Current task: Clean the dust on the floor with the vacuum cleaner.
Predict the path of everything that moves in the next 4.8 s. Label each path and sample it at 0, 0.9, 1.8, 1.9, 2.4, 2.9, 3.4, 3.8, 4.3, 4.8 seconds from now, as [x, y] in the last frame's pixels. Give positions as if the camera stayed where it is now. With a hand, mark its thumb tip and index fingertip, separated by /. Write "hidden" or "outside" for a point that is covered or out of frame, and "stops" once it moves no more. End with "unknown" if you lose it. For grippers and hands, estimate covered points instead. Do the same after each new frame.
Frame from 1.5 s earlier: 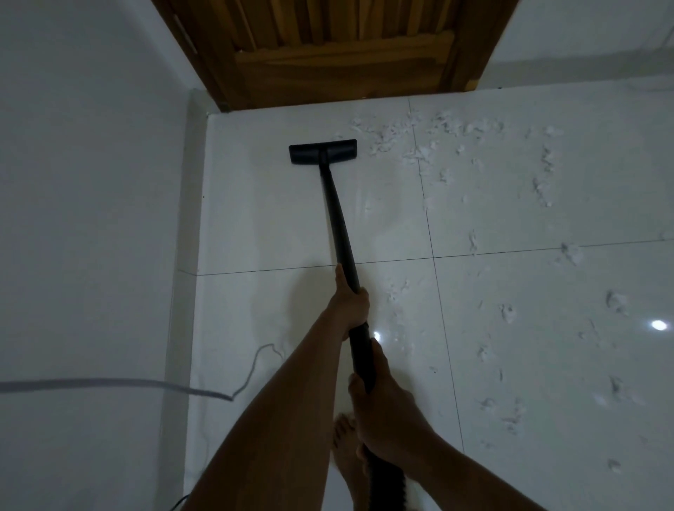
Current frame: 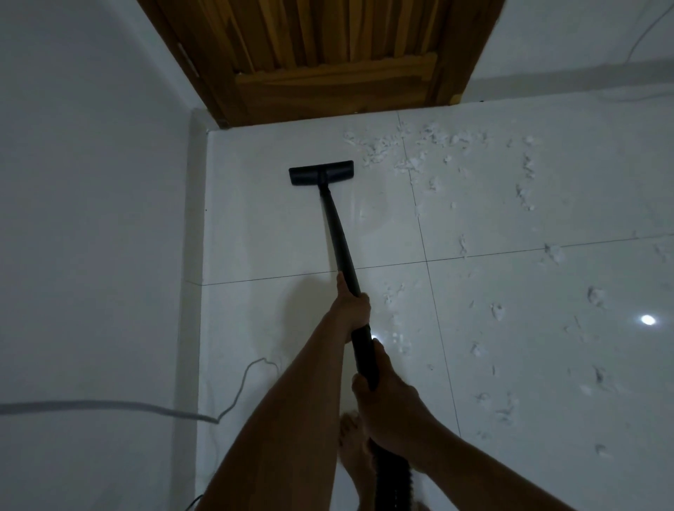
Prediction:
black vacuum wand with floor nozzle and hose: [343, 260] [327, 208] [324, 166] [326, 175] [323, 172] [336, 239] [363, 367] [403, 491] outside outside
left hand: [363, 294]/[336, 271] [344, 243]/[321, 223] [337, 206]/[322, 187] [340, 213]/[322, 194] [337, 205]/[319, 187] [352, 273]/[329, 249] [382, 398]/[349, 360] [419, 510]/[380, 456] outside outside
right hand: [356, 370]/[369, 325] [334, 295]/[349, 260] [325, 236]/[336, 203] [329, 245]/[337, 210] [327, 241]/[334, 213] [343, 338]/[353, 299] outside/[394, 458] outside outside outside

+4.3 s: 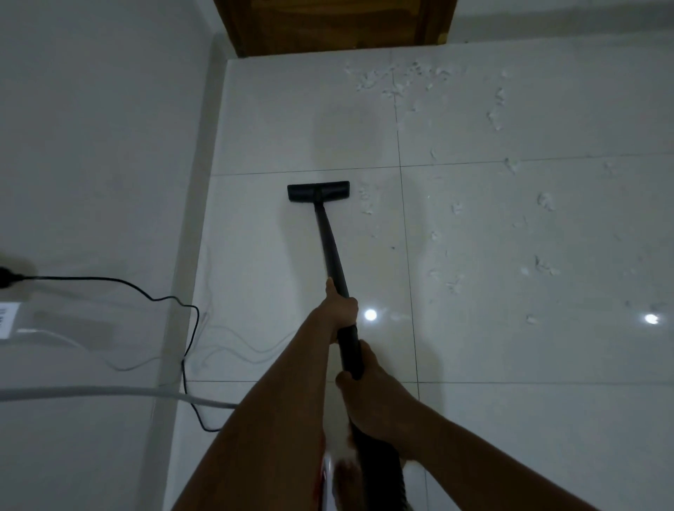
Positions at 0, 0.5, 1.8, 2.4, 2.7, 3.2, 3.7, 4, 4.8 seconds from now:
black vacuum wand with floor nozzle and hose: [334, 269] [335, 340] outside outside outside [441, 493] [438, 456] [442, 468] [442, 464]
left hand: [353, 304]/[329, 278] [357, 372]/[331, 336] outside/[393, 505] outside outside outside/[418, 473] [449, 487]/[416, 439] [455, 499]/[419, 447] [451, 483]/[419, 439]
right hand: [339, 371]/[348, 334] [337, 475]/[350, 420] outside outside outside outside outside outside outside

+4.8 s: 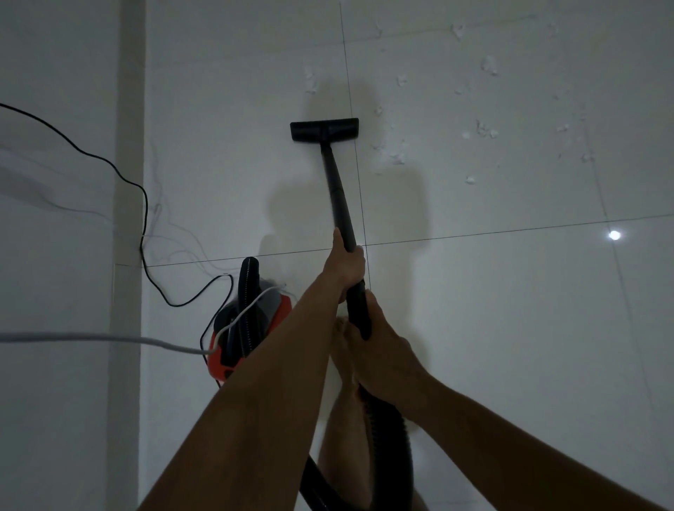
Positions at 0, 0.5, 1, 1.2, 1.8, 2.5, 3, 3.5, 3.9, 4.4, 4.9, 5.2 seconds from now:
black vacuum wand with floor nozzle and hose: [342, 218] [345, 216] [345, 209] [345, 200] [342, 191] [342, 176] [336, 147] [336, 149] [329, 132] [333, 80] [345, 73] [352, 57]
left hand: [358, 249]/[335, 227] [361, 246]/[335, 227] [362, 242]/[336, 224] [361, 233]/[336, 216] [355, 222]/[332, 207] [355, 211]/[332, 195] [350, 182]/[327, 166] [352, 190]/[329, 174] [347, 174]/[324, 158] [350, 129]/[329, 116] [359, 125]/[342, 118] [366, 110]/[347, 104]
right hand: [344, 318]/[357, 281] [350, 313]/[365, 282] [355, 306]/[366, 276] [354, 296]/[365, 264] [351, 285]/[355, 256] [351, 270]/[357, 241] [341, 230]/[351, 206] [339, 236]/[348, 212] [330, 212]/[342, 192] [336, 137]/[345, 131] [350, 113]/[353, 116] [363, 89]/[360, 104]

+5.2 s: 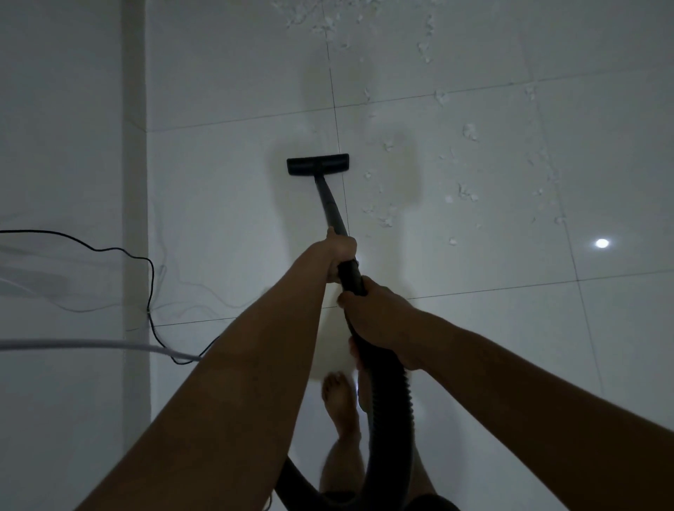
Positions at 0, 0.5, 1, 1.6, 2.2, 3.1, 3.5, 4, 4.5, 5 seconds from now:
black vacuum wand with floor nozzle and hose: [336, 223] [337, 195] [336, 214] [318, 189] [304, 155] [286, 189] [259, 199] [245, 162] [268, 118] [277, 81]
left hand: [350, 250]/[334, 232] [348, 221]/[338, 206] [350, 241]/[336, 224] [334, 216]/[320, 200] [323, 185]/[310, 171] [305, 214]/[292, 204] [282, 223]/[270, 214] [270, 187]/[259, 177] [292, 148]/[278, 140] [298, 117]/[284, 108]
right hand: [342, 296]/[342, 288] [338, 257]/[341, 241] [345, 286]/[352, 262] [320, 260]/[327, 245] [307, 218]/[317, 204] [290, 254]/[298, 239] [267, 265]/[271, 245] [247, 221]/[261, 204] [267, 170]/[276, 165] [274, 126]/[285, 119]

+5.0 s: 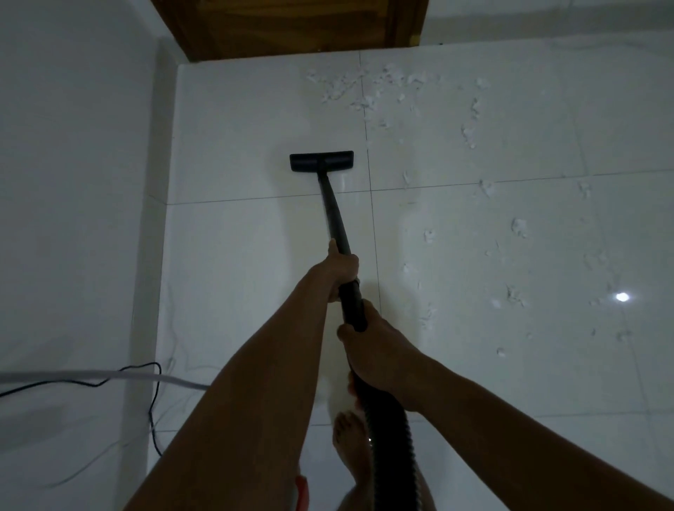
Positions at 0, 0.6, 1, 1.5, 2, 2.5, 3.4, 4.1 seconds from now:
black vacuum wand with floor nozzle and hose: [337, 234] [346, 193] [337, 175] [318, 135] [322, 133] [325, 146] [313, 133] [302, 97]
left hand: [354, 263]/[334, 241] [360, 227]/[339, 209] [351, 211]/[331, 193] [334, 174]/[317, 160] [336, 169]/[321, 155] [338, 183]/[322, 166] [329, 172]/[311, 158] [317, 139]/[307, 126]
right hand: [341, 325]/[349, 296] [353, 274]/[358, 249] [338, 251]/[343, 228] [316, 201]/[328, 180] [321, 196]/[329, 180] [323, 212]/[332, 193] [306, 195]/[319, 177] [294, 152]/[307, 132]

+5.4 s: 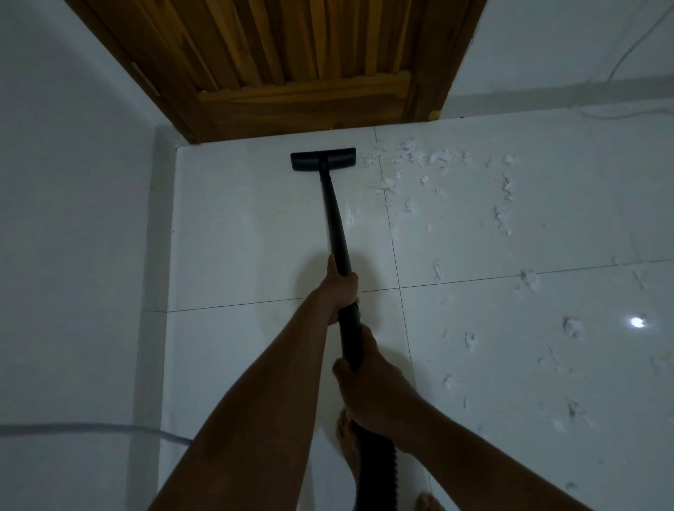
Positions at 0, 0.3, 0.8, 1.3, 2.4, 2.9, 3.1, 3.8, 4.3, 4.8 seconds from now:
black vacuum wand with floor nozzle and hose: [339, 245] [333, 242] [347, 255] [340, 228] [346, 204] [351, 249] [361, 284] [406, 430] outside outside
left hand: [353, 279]/[336, 253] [349, 273]/[330, 250] [365, 288]/[344, 265] [354, 261]/[341, 239] [360, 238]/[338, 217] [365, 281]/[343, 256] [376, 313]/[355, 287] [415, 436]/[381, 405] outside/[389, 475] outside
right hand: [339, 358]/[349, 314] [333, 350]/[343, 309] [357, 370]/[365, 325] [340, 329]/[351, 289] [345, 297]/[353, 259] [364, 362]/[366, 324] [380, 418]/[379, 374] outside outside outside

